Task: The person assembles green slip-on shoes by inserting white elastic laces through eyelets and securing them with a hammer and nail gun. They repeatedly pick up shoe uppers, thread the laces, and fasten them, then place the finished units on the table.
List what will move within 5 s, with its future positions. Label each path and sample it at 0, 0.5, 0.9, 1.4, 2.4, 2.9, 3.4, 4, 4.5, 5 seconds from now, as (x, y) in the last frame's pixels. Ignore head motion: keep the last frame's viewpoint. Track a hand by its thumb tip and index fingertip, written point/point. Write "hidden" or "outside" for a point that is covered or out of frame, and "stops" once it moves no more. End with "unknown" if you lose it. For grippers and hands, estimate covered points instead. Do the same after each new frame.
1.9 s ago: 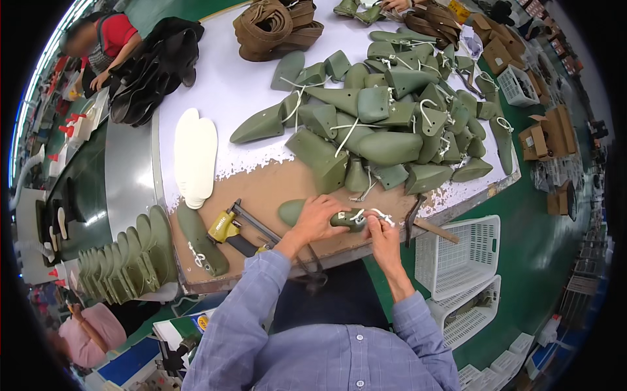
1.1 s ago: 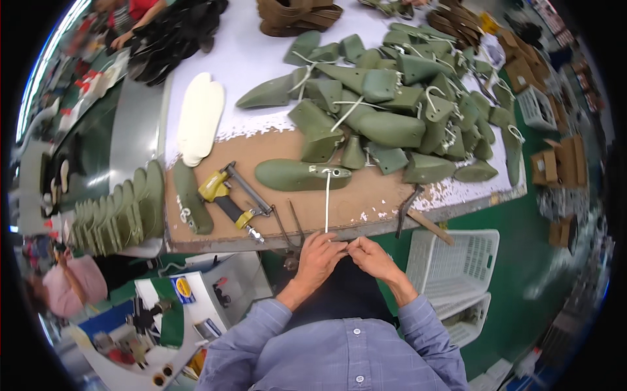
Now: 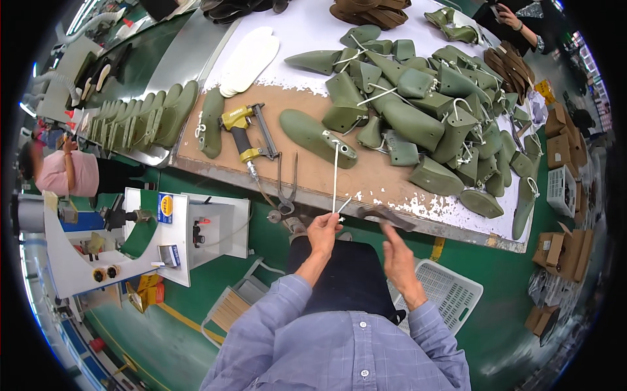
hammer with wooden handle: (388, 225) (366, 213) (359, 211) (361, 210) (378, 214) (372, 214) (370, 210) (372, 217) (379, 217) (367, 221)
left hand: (336, 213)/(333, 215) (338, 214)/(337, 217) (339, 215)/(337, 219) (342, 213)/(339, 215) (347, 215)/(347, 218) (344, 216)/(342, 218) (344, 218)/(341, 217) (343, 220)/(342, 219) (347, 218)/(344, 219) (348, 218)/(346, 220)
right hand: (385, 243)/(386, 223) (368, 232)/(366, 216) (364, 231)/(360, 214) (367, 229)/(365, 218) (374, 234)/(380, 219) (375, 235)/(376, 218) (374, 234)/(375, 214) (370, 234)/(371, 228) (373, 236)/(375, 224) (368, 236)/(369, 229)

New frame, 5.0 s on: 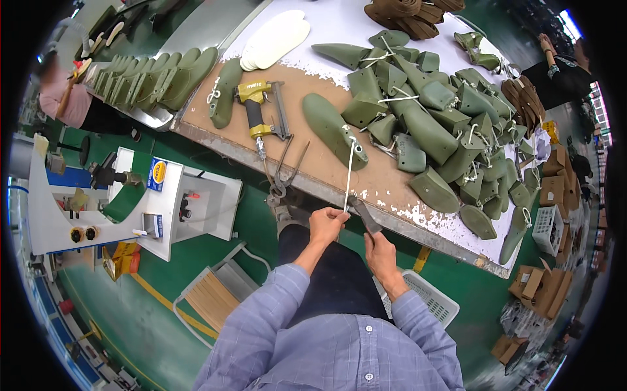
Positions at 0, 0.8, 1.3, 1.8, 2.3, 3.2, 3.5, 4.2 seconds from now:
hammer with wooden handle: (367, 220) (381, 210) (364, 215) (374, 211) (367, 219) (366, 214) (362, 217) (366, 208)
right hand: (366, 236)/(368, 228) (377, 231)/(379, 224) (367, 236)/(370, 222) (370, 232)/(372, 226) (364, 236)/(367, 225) (366, 236)/(369, 227) (365, 238)/(367, 227) (370, 231)/(372, 215)

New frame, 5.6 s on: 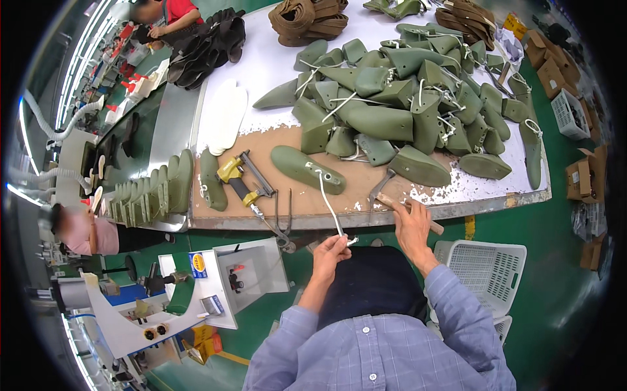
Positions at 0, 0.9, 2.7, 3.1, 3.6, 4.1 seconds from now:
green shoe last with white cord: (307, 170) (296, 170) (304, 173) (309, 169) (214, 176) (204, 182)
hammer with wooden handle: (389, 199) (354, 183) (371, 185) (393, 187) (368, 207) (368, 207)
yellow and black nail gun: (242, 179) (242, 179) (242, 179) (242, 179) (240, 164) (283, 152)
left hand: (344, 238)/(347, 237) (322, 193)/(329, 176) (320, 189)/(324, 169) (324, 170)/(322, 153) (204, 188)/(201, 163) (219, 204)/(224, 196)
right hand: (398, 213)/(396, 203) (363, 183)/(367, 179) (353, 210)/(367, 195) (380, 210)/(392, 197) (268, 210)/(264, 198) (292, 186)/(285, 172)

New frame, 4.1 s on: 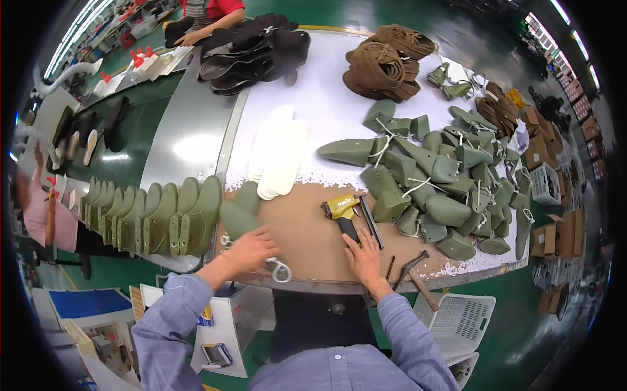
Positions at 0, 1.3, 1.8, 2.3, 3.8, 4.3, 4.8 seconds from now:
green shoe last with white cord: (245, 230) (258, 213) stops
green shoe last with white cord: (385, 194) (385, 203) (303, 260) (299, 259) (304, 247) (303, 252) (300, 247)
left hand: (266, 261)/(276, 254) (343, 248)/(334, 223) (306, 266)/(302, 248) (318, 278)/(323, 257) (316, 269)/(318, 248) (307, 305)/(308, 295) (318, 297)/(319, 299)
right hand: (348, 250)/(345, 236) (321, 243)/(328, 245) (344, 243)/(343, 245) (342, 266)/(353, 254) (404, 275)/(403, 269) (329, 291)/(328, 289) (416, 282)/(425, 273)

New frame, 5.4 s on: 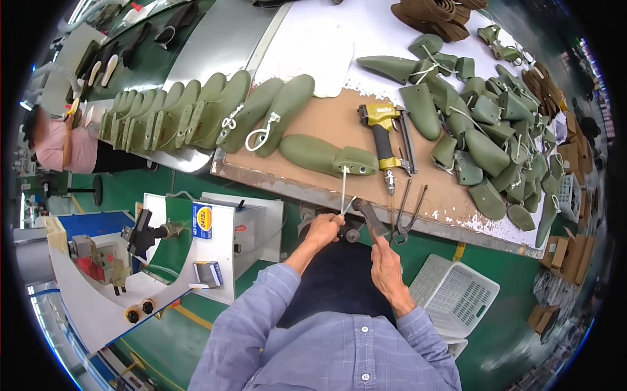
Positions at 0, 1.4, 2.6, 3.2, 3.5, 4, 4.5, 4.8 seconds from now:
hammer with wooden handle: (373, 223) (359, 224) (375, 228) (407, 196) (437, 189) (446, 188) stops
left hand: (341, 215)/(342, 225) (343, 212)/(341, 222) (343, 213)/(337, 218) (337, 218)/(335, 227) (339, 224)/(336, 230) (386, 241)/(384, 230) (346, 191)/(352, 169) (336, 199)/(348, 179)
right hand: (375, 247)/(376, 228) (372, 239)/(369, 220) (375, 241)/(381, 221) (404, 222)/(415, 220) (440, 214)/(450, 205) (396, 228)/(382, 222) (450, 188)/(443, 189) (351, 191)/(355, 190)

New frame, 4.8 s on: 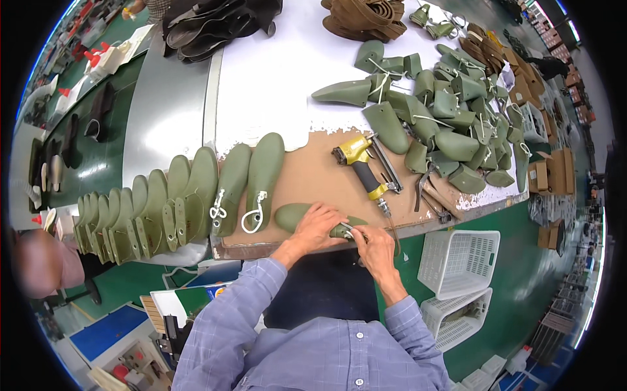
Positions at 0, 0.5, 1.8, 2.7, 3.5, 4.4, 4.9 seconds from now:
green shoe last with white cord: (319, 221) (320, 221) (314, 212) (302, 191) (294, 181) stops
green shoe last with white cord: (344, 93) (344, 93) (344, 93) (344, 93) (344, 93) (317, 123) (374, 128)
hammer with wooden handle: (431, 193) (431, 193) (430, 220) (392, 200) (389, 191) (409, 142) (409, 142)
left hand: (342, 241)/(345, 221) (340, 242)/(344, 221) (332, 224)/(329, 203) (261, 207)/(252, 187) (310, 142)/(311, 126) (319, 137)/(324, 118) (386, 116)/(378, 95)
right hand: (355, 233)/(357, 230) (354, 240)/(357, 241) (410, 251)/(408, 252) (297, 232)/(313, 200) (380, 220)/(383, 210) (374, 117)/(380, 109) (403, 111)/(385, 110)

